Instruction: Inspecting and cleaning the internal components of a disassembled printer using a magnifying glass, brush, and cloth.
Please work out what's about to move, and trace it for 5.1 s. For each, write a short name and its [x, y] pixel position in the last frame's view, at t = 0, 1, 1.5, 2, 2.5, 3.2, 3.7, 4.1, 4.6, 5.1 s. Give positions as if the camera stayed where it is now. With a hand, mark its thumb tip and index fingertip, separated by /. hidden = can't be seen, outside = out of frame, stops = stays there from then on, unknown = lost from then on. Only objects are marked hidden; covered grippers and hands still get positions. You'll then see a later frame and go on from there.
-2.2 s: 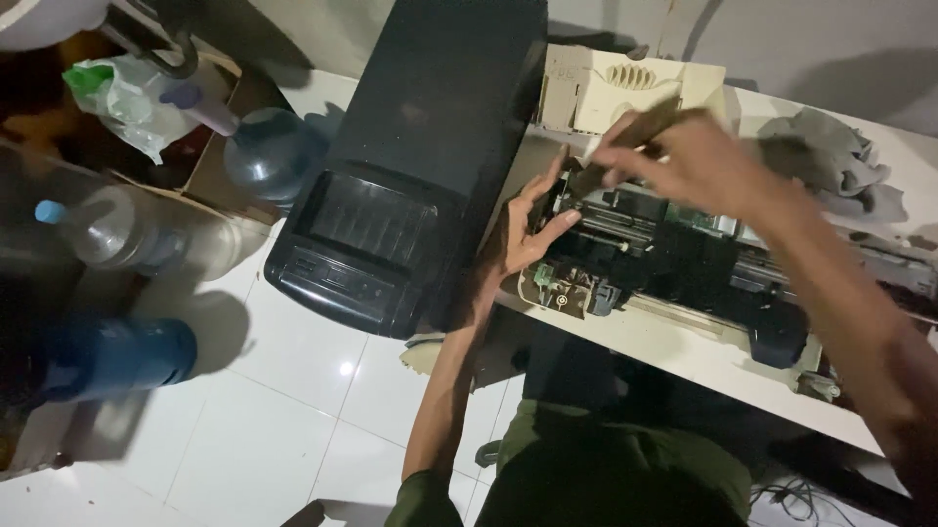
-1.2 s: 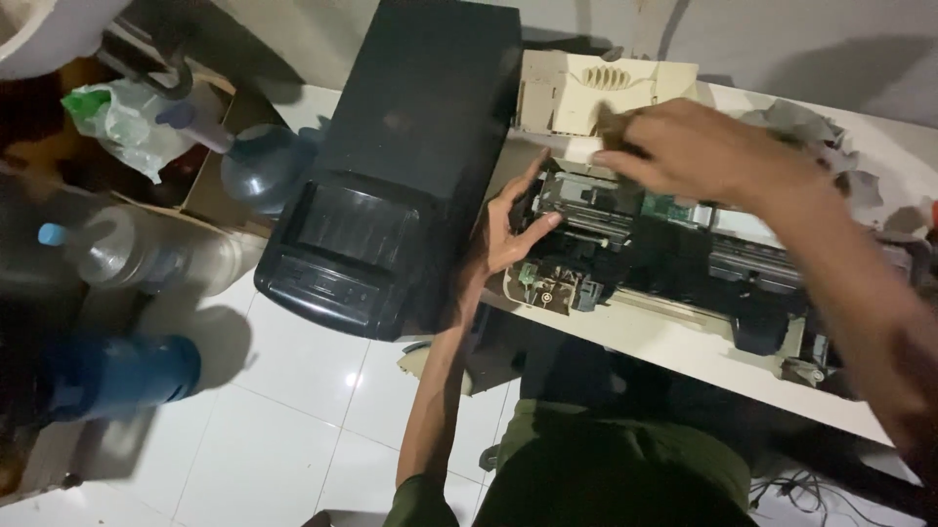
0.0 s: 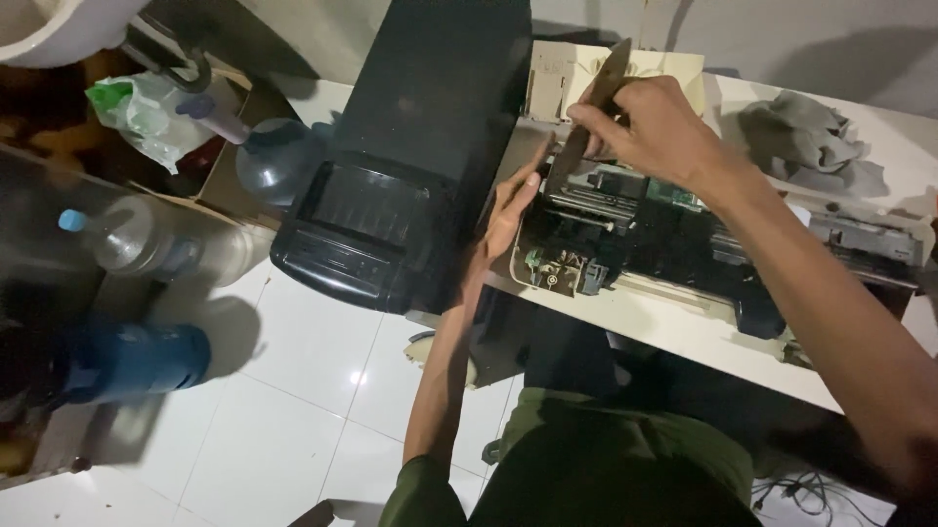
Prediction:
wooden-handled paintbrush: [589, 114] [626, 125] [603, 195] [544, 282] [575, 273] [589, 288] [633, 340] [739, 375] [770, 338] [837, 334]
left hand: [535, 175]/[548, 141] [540, 177]/[550, 137] [541, 172]/[555, 136] [544, 172]/[555, 135] [547, 170]/[557, 131] [546, 171]/[558, 132] [549, 173]/[560, 135] [606, 176]/[619, 139] [639, 169]/[635, 147] [641, 174]/[633, 157]
right hand: [572, 123]/[581, 127] [604, 137]/[616, 142] [587, 220]/[591, 210] [547, 295]/[522, 274] [575, 297]/[553, 265] [573, 299]/[562, 276] [619, 348]/[610, 334] [727, 387]/[718, 373] [745, 336]/[739, 322] [801, 336]/[814, 320]

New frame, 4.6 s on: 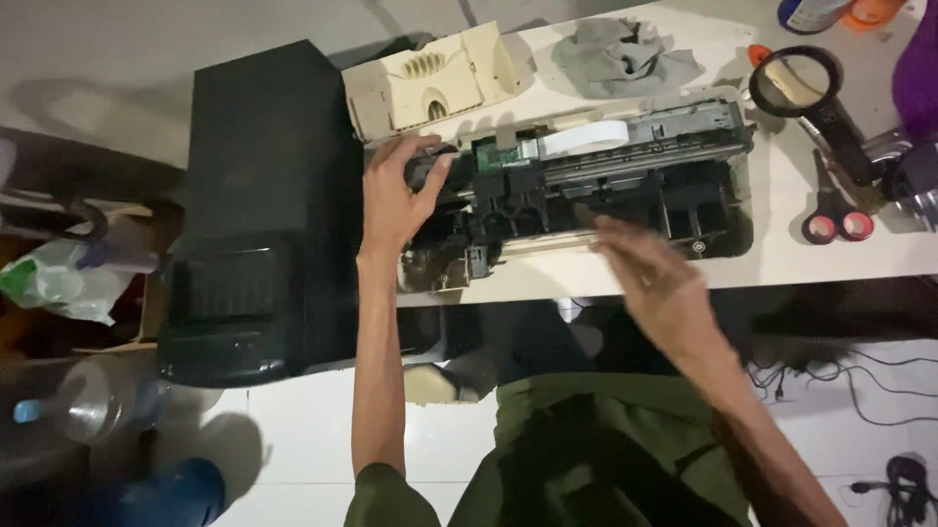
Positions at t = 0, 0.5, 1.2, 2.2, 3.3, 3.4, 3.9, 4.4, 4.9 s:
wooden-handled paintbrush: [623, 252] [675, 223] [708, 202] [701, 183] [653, 194] [668, 183] [631, 196] [635, 187] [633, 201]
right hand: [605, 259]/[591, 250] [651, 238]/[652, 220] [683, 195]/[675, 202] [680, 173]/[678, 179] [630, 181]/[632, 214] [629, 177]/[632, 211] [603, 186]/[600, 204] [596, 183]/[593, 195] [605, 190]/[609, 211]

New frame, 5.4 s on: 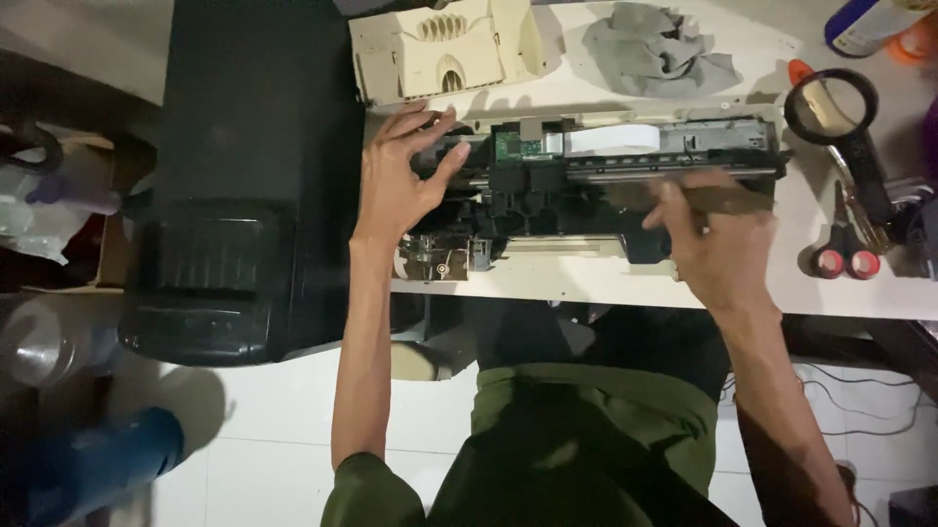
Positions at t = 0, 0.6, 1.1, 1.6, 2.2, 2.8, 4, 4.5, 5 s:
wooden-handled paintbrush: [692, 201] [695, 207] [703, 216] [757, 196] [798, 194] [786, 208] [806, 220] [775, 220] [822, 201]
right hand: [667, 188]/[662, 192] [666, 193]/[666, 211] [682, 203]/[678, 220] [728, 184]/[723, 199] [770, 179]/[760, 186] [751, 205]/[752, 209] [792, 207]/[783, 226] [758, 209]/[757, 223] [882, 170]/[854, 201]

